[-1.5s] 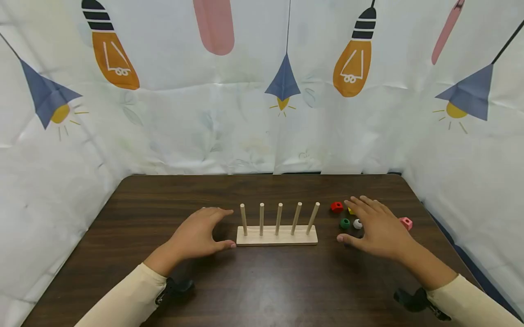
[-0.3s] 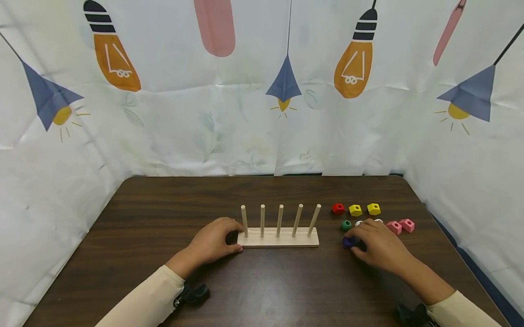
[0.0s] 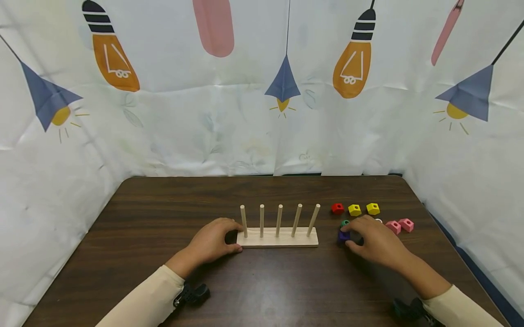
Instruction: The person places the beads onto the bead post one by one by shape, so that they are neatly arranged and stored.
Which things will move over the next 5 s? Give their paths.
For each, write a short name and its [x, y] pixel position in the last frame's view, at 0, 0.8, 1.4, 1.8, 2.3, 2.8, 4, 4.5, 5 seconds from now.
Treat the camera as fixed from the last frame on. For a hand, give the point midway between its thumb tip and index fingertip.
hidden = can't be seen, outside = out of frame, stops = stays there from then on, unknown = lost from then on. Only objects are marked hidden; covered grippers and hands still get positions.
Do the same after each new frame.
purple square bead: [343, 236] [336, 214] [331, 199] [320, 197] [304, 198] [293, 199] [265, 201] [255, 203] [247, 203]
right hand: [339, 242] [331, 217] [327, 202] [315, 199] [299, 200] [286, 202] [258, 204] [246, 205] [238, 204]

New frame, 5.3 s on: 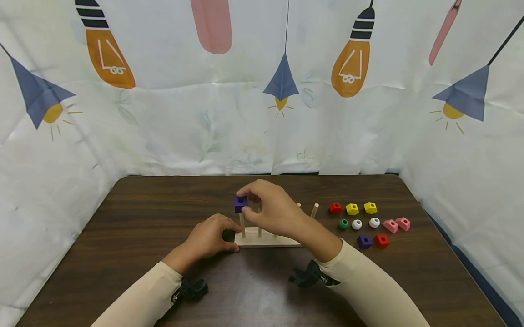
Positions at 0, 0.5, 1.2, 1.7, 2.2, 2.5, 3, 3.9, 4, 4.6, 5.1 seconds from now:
purple square bead: [241, 204] [239, 206] [242, 216] [243, 228] [244, 233] stops
purple square bead: [364, 242] [364, 242] [364, 242] [364, 242] [364, 242] [364, 242] [364, 242] [364, 242] [364, 242] [360, 242] [343, 239]
right hand: [232, 205] [230, 206] [236, 206] [242, 216] [241, 221] [245, 233] [269, 254] [341, 243] [347, 242] [354, 245] [336, 243]

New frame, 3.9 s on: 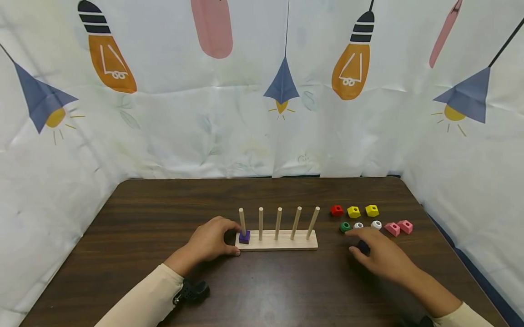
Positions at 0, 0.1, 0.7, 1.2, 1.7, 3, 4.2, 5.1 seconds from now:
purple square bead: [363, 246] [363, 246] [362, 245] [345, 242] [336, 231] [323, 205] [294, 204] [275, 205]
right hand: [342, 246] [349, 245] [355, 248] [338, 246] [329, 235] [315, 207] [285, 205] [264, 206]

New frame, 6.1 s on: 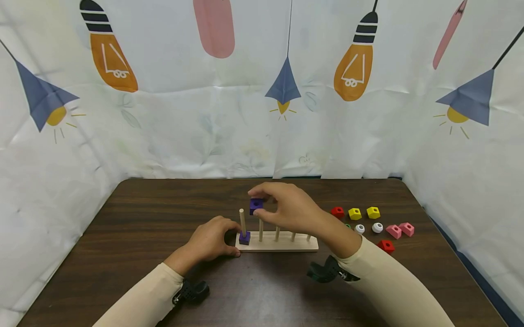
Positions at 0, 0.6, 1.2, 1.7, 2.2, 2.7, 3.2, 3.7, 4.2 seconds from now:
purple square bead: [256, 206] [242, 207] [242, 212] [243, 221] [244, 233] stops
right hand: [244, 207] [229, 207] [227, 209] [238, 207] [242, 219] [245, 232] [262, 255] [299, 258] [338, 247]

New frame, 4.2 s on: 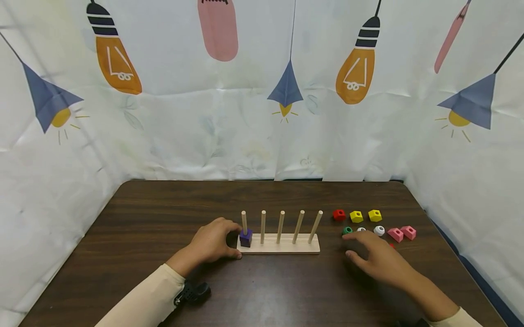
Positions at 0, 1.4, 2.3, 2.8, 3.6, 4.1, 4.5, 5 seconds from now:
red square bead: hidden [377, 247] [346, 231] [337, 215] [325, 205] [311, 207] [302, 207] [289, 206]
right hand: [340, 250] [368, 253] [339, 233] [330, 219] [319, 209] [303, 212] [293, 212] [280, 211]

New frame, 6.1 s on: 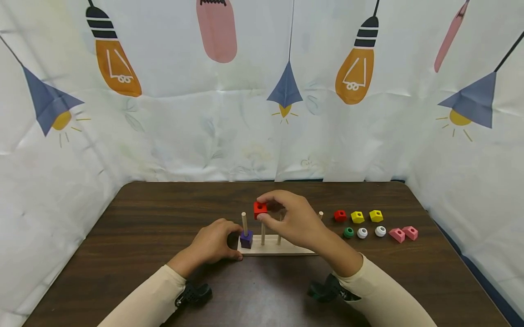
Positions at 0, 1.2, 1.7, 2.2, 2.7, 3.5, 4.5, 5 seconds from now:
red square bead: [260, 210] [244, 211] [243, 216] [245, 225] [245, 233] stops
right hand: [250, 214] [233, 214] [233, 213] [244, 213] [245, 220] [258, 252] [323, 246] [340, 233]

